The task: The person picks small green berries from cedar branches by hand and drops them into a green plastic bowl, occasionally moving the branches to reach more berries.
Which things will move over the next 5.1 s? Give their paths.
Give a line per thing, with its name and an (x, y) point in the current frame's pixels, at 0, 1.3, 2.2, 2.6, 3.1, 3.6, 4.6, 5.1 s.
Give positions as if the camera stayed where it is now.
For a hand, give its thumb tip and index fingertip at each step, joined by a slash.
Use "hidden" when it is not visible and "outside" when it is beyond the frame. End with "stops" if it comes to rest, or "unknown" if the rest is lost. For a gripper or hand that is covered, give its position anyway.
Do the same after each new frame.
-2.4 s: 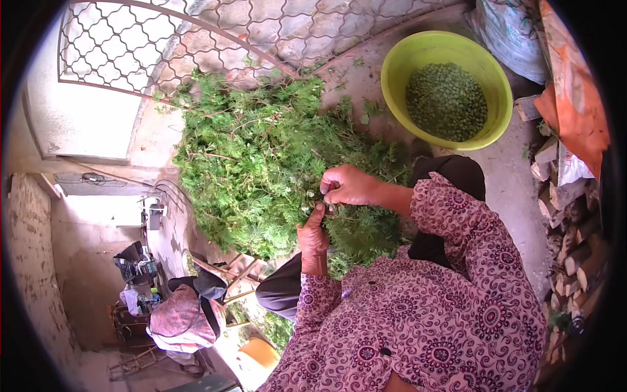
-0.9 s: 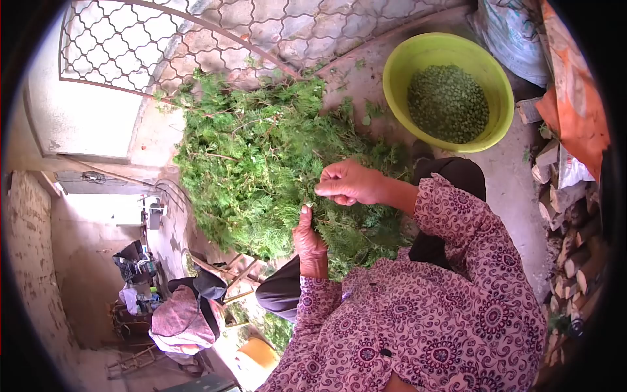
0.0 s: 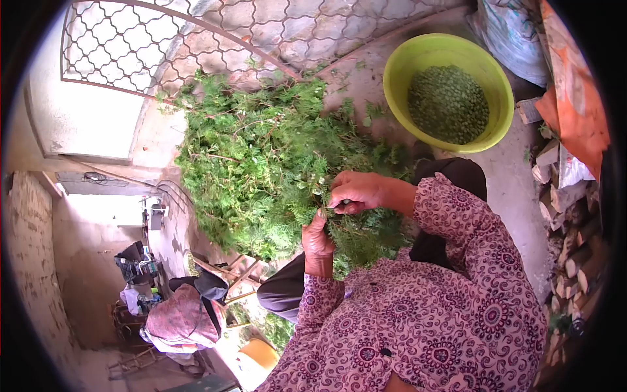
large leafy cedar branch: (355, 227) (348, 228) (342, 232) (348, 233) (352, 233) (343, 237) stops
left hand: (319, 211)/(324, 202) (310, 219)/(324, 217) (310, 216)/(317, 215) (318, 214)/(318, 209) (327, 220)/(324, 212) (305, 220)/(313, 216) (299, 219)/(311, 213) (301, 225)/(318, 217)
right hand: (331, 204)/(338, 209) (328, 207)/(320, 200) (325, 196)/(337, 209) (335, 213)/(339, 212) (336, 215)/(339, 216) (331, 200)/(333, 200) (327, 211)/(331, 213) (328, 214)/(333, 217)

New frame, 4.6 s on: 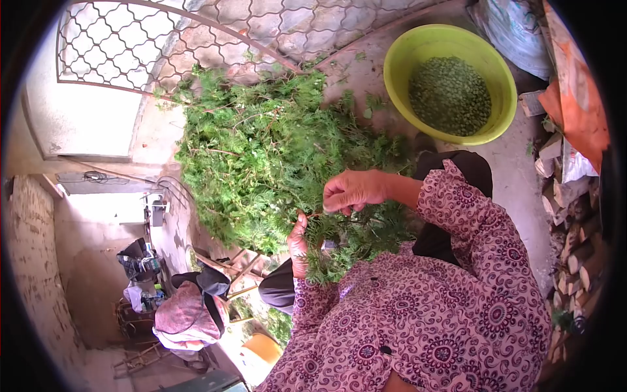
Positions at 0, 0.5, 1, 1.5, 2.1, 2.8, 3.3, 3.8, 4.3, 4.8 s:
large leafy cedar branch: (345, 233) (347, 234) (345, 238) (348, 228) (344, 230) (359, 227) (357, 222) (355, 219) (353, 229) (353, 228)
left hand: (298, 214)/(311, 207) (301, 220)/(318, 211) (293, 223)/(304, 214) (296, 208)/(314, 204) (299, 222)/(307, 222) (339, 217)/(327, 200) (310, 209)/(315, 198) (314, 204)/(315, 196) (310, 211)/(312, 202) (309, 215)/(312, 208)
right hand: (327, 205)/(332, 208) (328, 208)/(333, 211) (328, 214)/(332, 218) (326, 200)/(328, 198) (386, 73)/(389, 63) (340, 203)/(326, 192) (334, 198)/(330, 188) (339, 171)/(340, 165) (331, 204)/(329, 200) (334, 199)/(336, 197)

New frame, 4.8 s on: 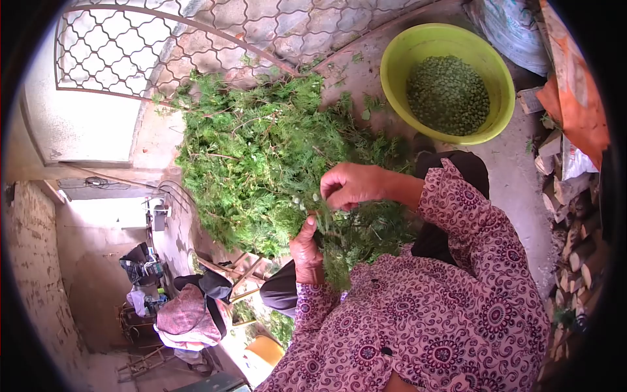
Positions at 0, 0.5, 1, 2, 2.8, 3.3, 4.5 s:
left hand: (307, 219)/(310, 212) (313, 228)/(311, 216) (321, 223)/(320, 213) (316, 209)/(311, 202) (316, 215)/(313, 205) (323, 212)/(316, 201) (322, 211)/(312, 201)
right hand: (331, 203)/(333, 201) (322, 207)/(316, 204) (324, 204)/(317, 202) (317, 198)/(321, 198) (322, 181)/(328, 189) (321, 202)/(321, 196) (324, 190)/(330, 194)

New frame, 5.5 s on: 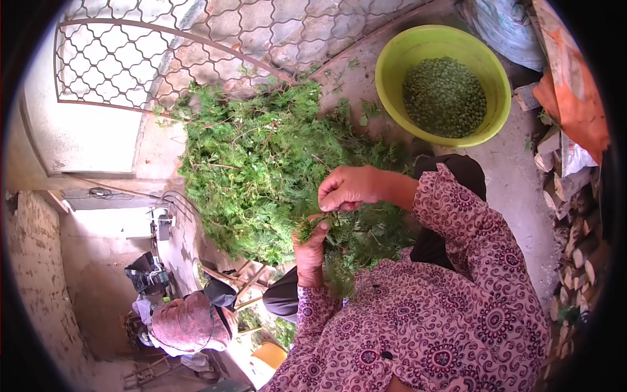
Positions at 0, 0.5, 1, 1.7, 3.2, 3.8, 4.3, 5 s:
large leafy cedar branch: (351, 237) (337, 237) (307, 227) (288, 231) (330, 196) (332, 188) (357, 183) (347, 204)
left hand: (325, 224)/(320, 215) (277, 232)/(287, 227) (223, 254)/(234, 248) (208, 274)/(218, 272) (340, 230)/(330, 208) (356, 207)/(347, 182) (382, 197)/(379, 168) (336, 201)/(338, 197)
right hand: (326, 208)/(327, 210) (395, 63)/(398, 50) (399, 56)/(400, 55) (338, 235)/(316, 208) (335, 206)/(341, 204) (337, 228)/(339, 225) (341, 253)/(328, 245) (356, 202)/(365, 205)

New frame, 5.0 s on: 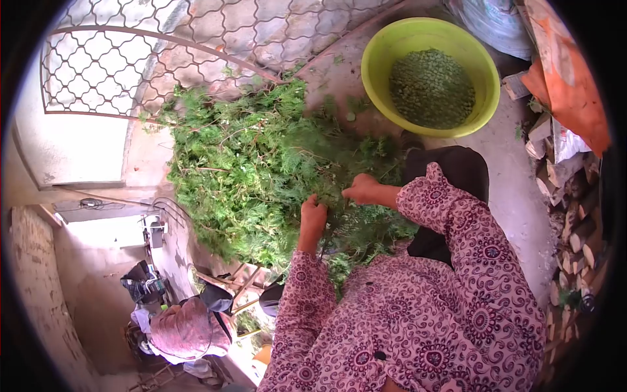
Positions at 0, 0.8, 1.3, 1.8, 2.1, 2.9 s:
large leafy cedar branch: (338, 201) (332, 206) (334, 217) (338, 224) (339, 222) (296, 238)
left hand: (326, 199)/(328, 195) (321, 206)/(320, 200) (322, 215)/(321, 203) (334, 218)/(335, 207) (340, 218)/(338, 209) (265, 241)/(258, 236)
right hand: (346, 198)/(356, 202) (336, 205)/(335, 202) (327, 202)/(329, 208) (330, 214)/(332, 217) (341, 219)/(343, 216) (361, 111)/(367, 99)

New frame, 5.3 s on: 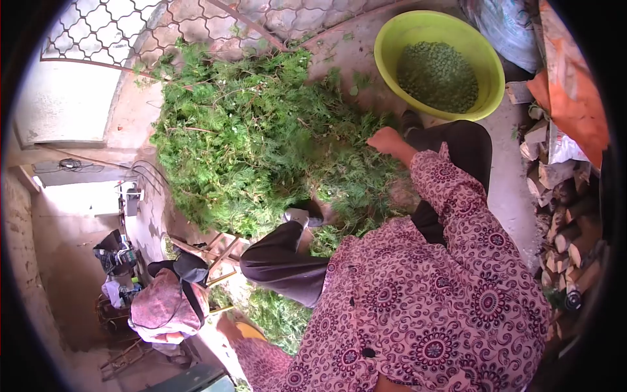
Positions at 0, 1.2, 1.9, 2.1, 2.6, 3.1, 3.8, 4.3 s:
small leafy cedar branch: hidden (339, 142) (339, 142) (339, 142) (334, 140) (334, 138) (340, 135) (326, 162)
left hand: (229, 315)/(226, 317) (231, 157)/(233, 152) unknown
right hand: (369, 144)/(376, 144) (340, 178)/(349, 180) (321, 171)/(324, 163) (320, 154)/(324, 146) (323, 160)/(326, 150) (318, 157)/(327, 147) (289, 123)/(289, 129) (306, 177)/(300, 166)

